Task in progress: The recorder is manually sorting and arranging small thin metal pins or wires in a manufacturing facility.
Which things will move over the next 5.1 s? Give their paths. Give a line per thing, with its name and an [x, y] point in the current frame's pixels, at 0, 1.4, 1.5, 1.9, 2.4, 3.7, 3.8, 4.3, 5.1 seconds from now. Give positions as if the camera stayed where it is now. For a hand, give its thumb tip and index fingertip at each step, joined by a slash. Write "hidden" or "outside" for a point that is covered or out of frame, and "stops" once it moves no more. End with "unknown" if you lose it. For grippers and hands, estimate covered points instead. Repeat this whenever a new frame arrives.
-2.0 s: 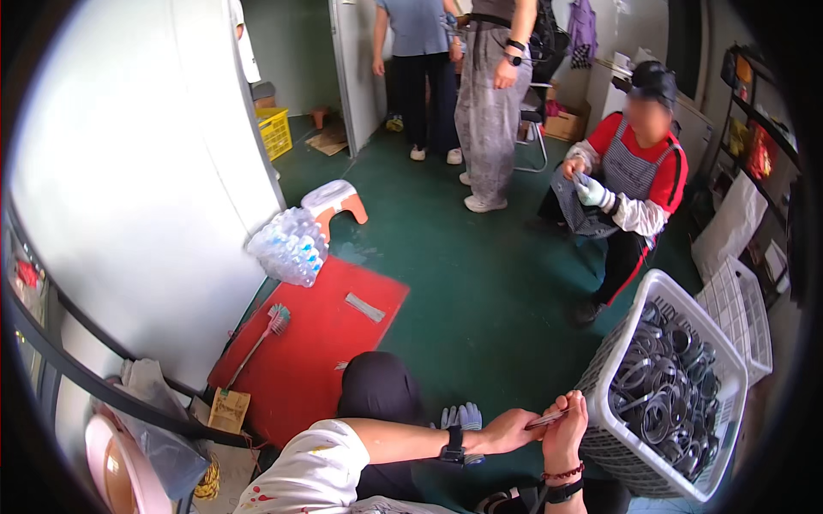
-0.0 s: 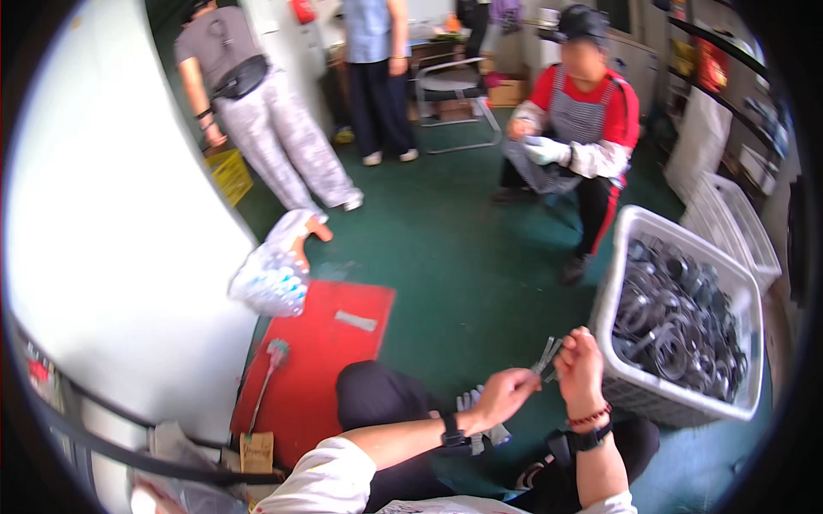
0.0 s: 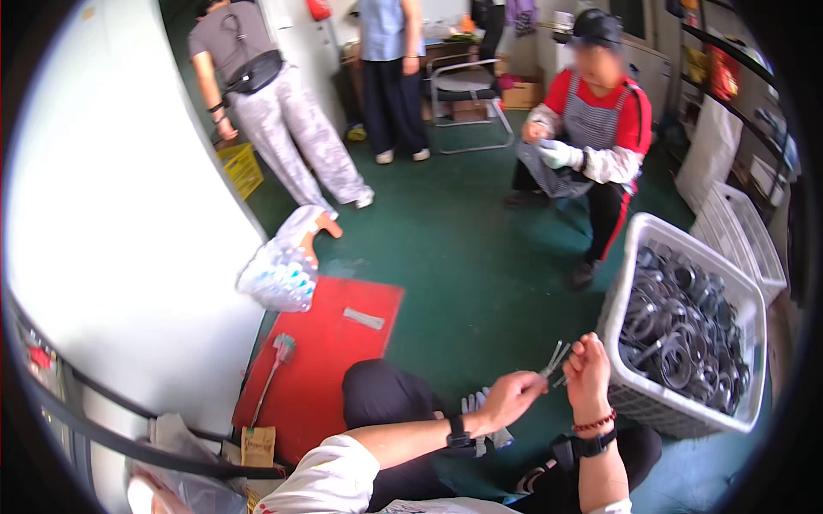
bundle of thin metal strips: [549, 368] [537, 384] [536, 384] [537, 380] [537, 387] [525, 393] [525, 390] [524, 383] [528, 384]
small bunch of thin metal strips: hidden hidden hidden hidden hidden [567, 382] [568, 380] [579, 378] [602, 372]
left hand: [541, 382]/[544, 386] [547, 393]/[541, 397] [546, 390]/[540, 397] [549, 391]/[542, 396] [547, 392]/[541, 393] [541, 410]/[538, 410] [540, 395]/[537, 402] [536, 384]/[536, 401] [534, 387]/[532, 402]
right hand: [589, 336]/[587, 340] [563, 333]/[555, 334] [561, 334]/[552, 336] [566, 335]/[553, 341] [563, 342]/[555, 348] [541, 381]/[539, 386] [544, 381]/[542, 385] [557, 371]/[554, 365] [581, 364]/[574, 364]

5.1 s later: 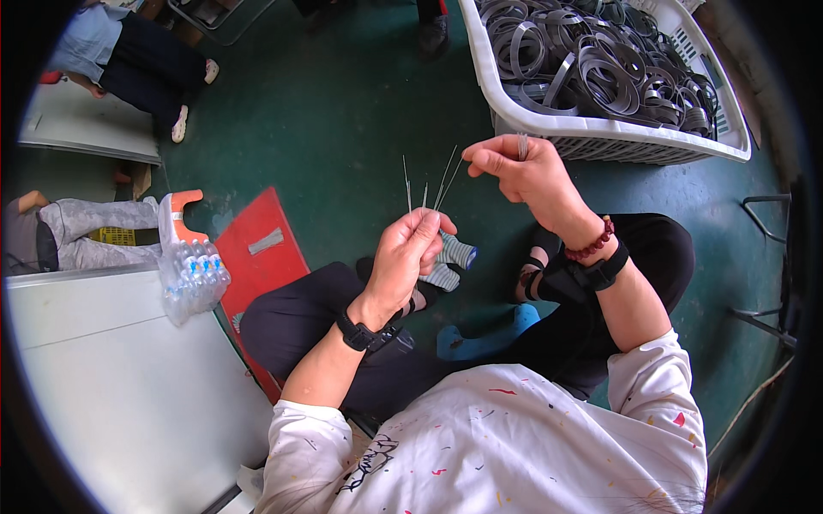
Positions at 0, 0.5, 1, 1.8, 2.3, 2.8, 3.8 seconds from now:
bundle of thin metal strips: [422, 216] [430, 219] [404, 216] [427, 222] [387, 205] [423, 224] [466, 200]
small bunch of thin metal strips: [522, 148] [537, 138] [519, 227] [510, 175] [537, 136] [474, 175] [476, 161]
left hand: [434, 214]/[448, 233] [444, 221]/[457, 243] [418, 198]/[447, 212] [450, 230]/[447, 254] [415, 202]/[423, 219] [438, 209]/[451, 231] [461, 206]/[457, 205]
right hand: [480, 150]/[473, 153] [490, 133]/[483, 136] [476, 198]/[466, 185] [460, 185]/[459, 192] [488, 134]/[482, 140] [451, 198]/[458, 200] [466, 176]/[467, 188]

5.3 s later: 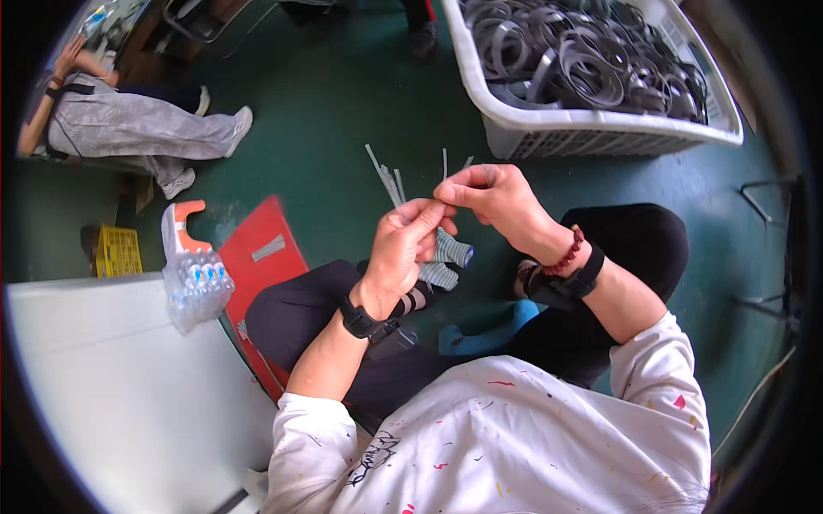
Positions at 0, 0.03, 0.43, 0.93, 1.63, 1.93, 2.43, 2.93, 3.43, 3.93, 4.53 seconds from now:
bundle of thin metal strips: [400, 206] [402, 208] [400, 218] [427, 206] [411, 202] [422, 203] [490, 172] [478, 171] [449, 163] [351, 172] [417, 191]
small bunch of thin metal strips: [490, 175] [493, 177] [505, 170] [516, 162] [531, 150] hidden hidden hidden hidden hidden hidden
left hand: [435, 203]/[448, 210] [437, 204]/[450, 210] [446, 216]/[449, 217] [454, 207]/[470, 220] [456, 204]/[464, 206] [472, 206]/[473, 207] [523, 179]/[530, 186] [512, 174]/[520, 180] [481, 158]/[491, 160] [391, 147]/[397, 148] [463, 194]/[464, 196]
right hand: [451, 190]/[450, 197] [451, 189]/[450, 196] [459, 182]/[458, 185] [471, 173]/[468, 178] [482, 154]/[478, 159] [499, 159]/[491, 160] [572, 140]/[564, 140] [564, 132]/[554, 133] [545, 135]/[533, 144] [515, 145]/[509, 149] [456, 158]/[454, 168]

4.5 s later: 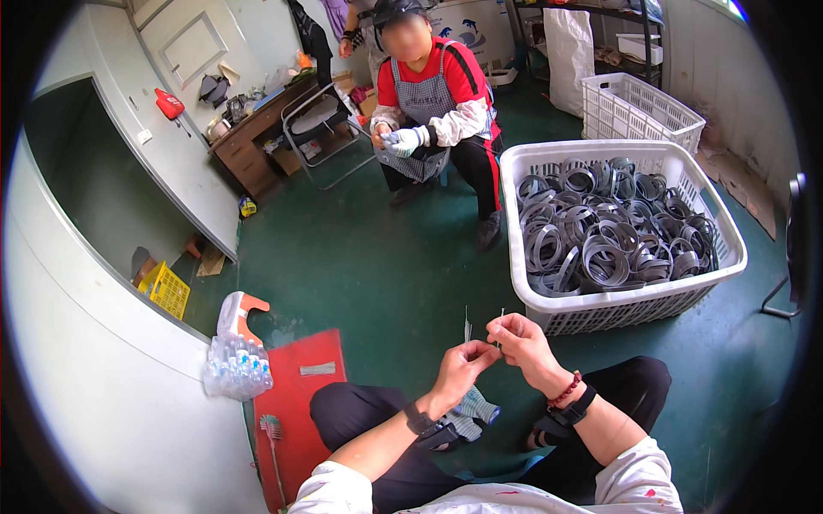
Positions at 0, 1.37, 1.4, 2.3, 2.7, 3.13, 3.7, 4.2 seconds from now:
bundle of thin metal strips: [467, 344] [451, 340] [451, 340] [481, 345] [484, 351] [484, 344] [484, 358] [481, 343]
left hand: [498, 349]/[499, 352] [474, 350]/[475, 351] [474, 350]/[475, 352] [498, 358]/[495, 357] [499, 357]/[490, 358] [497, 356]/[489, 361] [500, 360]/[496, 362] [501, 360]/[500, 361]
right hand: [497, 324]/[495, 331] [475, 305]/[466, 308] [474, 304]/[466, 307] [495, 301]/[485, 310] [499, 306]/[487, 314] [498, 308]/[484, 310] [493, 308]/[482, 313] [500, 301]/[488, 310]

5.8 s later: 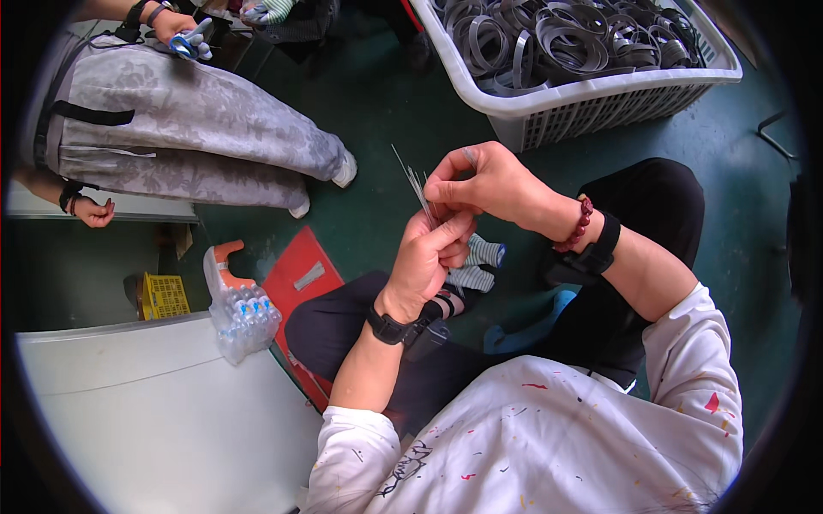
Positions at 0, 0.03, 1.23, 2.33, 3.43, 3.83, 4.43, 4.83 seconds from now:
bundle of thin metal strips: [426, 208] [426, 207] [367, 262] [424, 182] [423, 197] [446, 207] [451, 217] [401, 170]
small bunch of thin metal strips: [471, 158] [472, 157] [497, 162] [506, 131] [510, 144] hidden hidden hidden
left hand: [462, 213]/[471, 213] [463, 212]/[471, 212] [378, 235]/[401, 239] [438, 168]/[476, 184] [462, 187]/[481, 197] [476, 196]/[497, 209] [489, 204]/[506, 215] [431, 154]/[446, 167]
right hand: [433, 190]/[438, 195] [433, 190]/[439, 195] [448, 191]/[458, 194] [466, 162]/[469, 170] [475, 157]/[462, 149] [481, 177]/[482, 185] [563, 48]/[564, 54] [480, 240]/[465, 236]

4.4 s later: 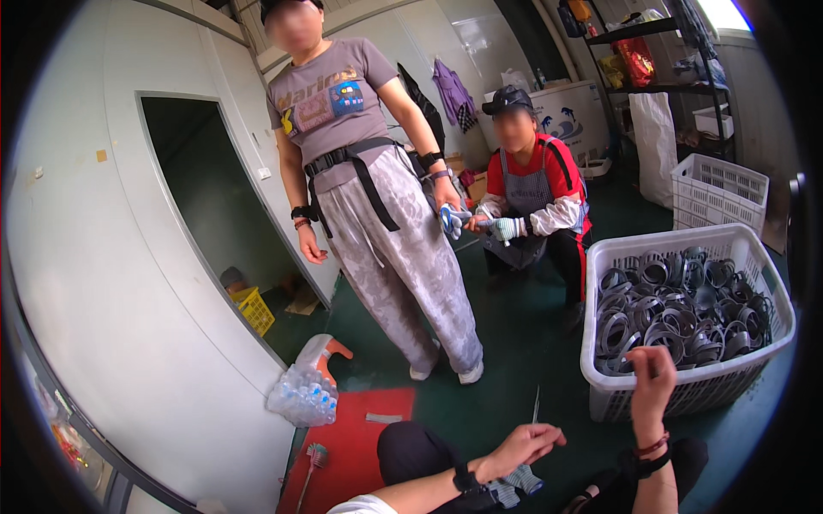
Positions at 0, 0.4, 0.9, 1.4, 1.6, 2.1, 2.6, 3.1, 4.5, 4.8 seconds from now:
bundle of thin metal strips: [534, 428] [528, 388] [535, 419] [542, 426] [541, 422] [539, 428] [538, 413] [533, 416] [530, 414] [526, 405]
small bunch of thin metal strips: hidden hidden [612, 397] [614, 396] [616, 392] [598, 392] [578, 391] [580, 392] [567, 393] [562, 386]
left hand: [558, 429]/[563, 442] [547, 388]/[550, 398] [555, 425]/[550, 438] [555, 424]/[551, 431] [554, 418]/[551, 425] [552, 422]/[551, 435] [555, 417]/[555, 427] [557, 418]/[566, 427] [552, 412]/[561, 420] [547, 407]/[555, 410]
right hand: [639, 353]/[638, 356] [545, 437]/[540, 430] [579, 394]/[577, 397] [586, 391]/[584, 396] [590, 387]/[588, 393] [560, 420]/[562, 421] [562, 408]/[566, 410] [566, 408]/[566, 411] [556, 404]/[556, 407] [555, 397]/[554, 400]

